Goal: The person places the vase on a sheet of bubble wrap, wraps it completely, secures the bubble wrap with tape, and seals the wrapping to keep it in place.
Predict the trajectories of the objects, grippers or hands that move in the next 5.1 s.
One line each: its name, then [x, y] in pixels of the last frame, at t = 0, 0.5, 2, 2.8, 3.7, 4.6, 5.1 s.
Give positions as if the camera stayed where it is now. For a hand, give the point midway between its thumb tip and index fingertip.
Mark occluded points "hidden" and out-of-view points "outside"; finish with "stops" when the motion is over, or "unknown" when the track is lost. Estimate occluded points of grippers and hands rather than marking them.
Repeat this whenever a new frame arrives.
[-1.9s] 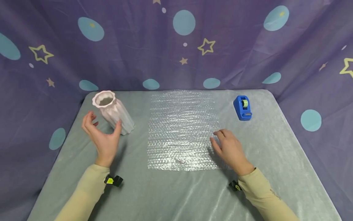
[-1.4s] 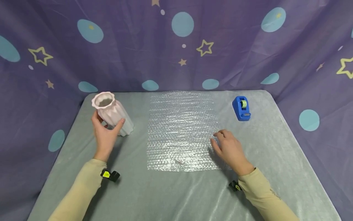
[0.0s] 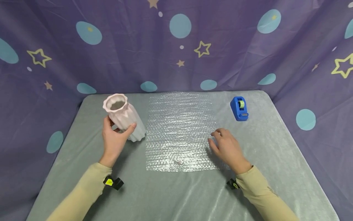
pink and white ribbed vase: [126, 118] [144, 121] [181, 128] [183, 128] [184, 129] [183, 142] [182, 149]
left hand: [121, 119] [140, 120] [176, 127] [179, 129] [168, 123] [171, 142] [169, 149]
right hand: [206, 138] [204, 137] [186, 138] [188, 140] [195, 138] [196, 144] [194, 150]

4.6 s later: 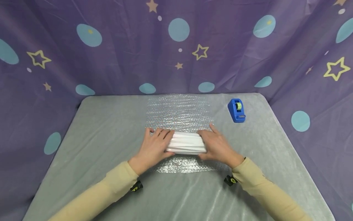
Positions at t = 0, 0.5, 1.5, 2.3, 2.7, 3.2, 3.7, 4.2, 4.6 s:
pink and white ribbed vase: [181, 142] [180, 149] [181, 152] [181, 152] [181, 152] [181, 151] [181, 151] [181, 149] [181, 148]
left hand: [170, 143] [168, 150] [176, 158] [178, 157] [176, 153] [177, 154] [177, 152] [177, 148] [177, 146]
right hand: [194, 145] [192, 150] [191, 153] [184, 157] [184, 158] [184, 152] stops

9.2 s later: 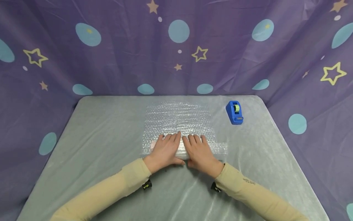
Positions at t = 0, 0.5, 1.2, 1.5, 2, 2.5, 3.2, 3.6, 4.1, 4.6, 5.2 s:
right hand: [183, 149] [182, 148] [182, 146] [182, 145] [182, 146] [184, 145] [185, 148] [184, 147] [183, 146] [183, 144] [184, 141]

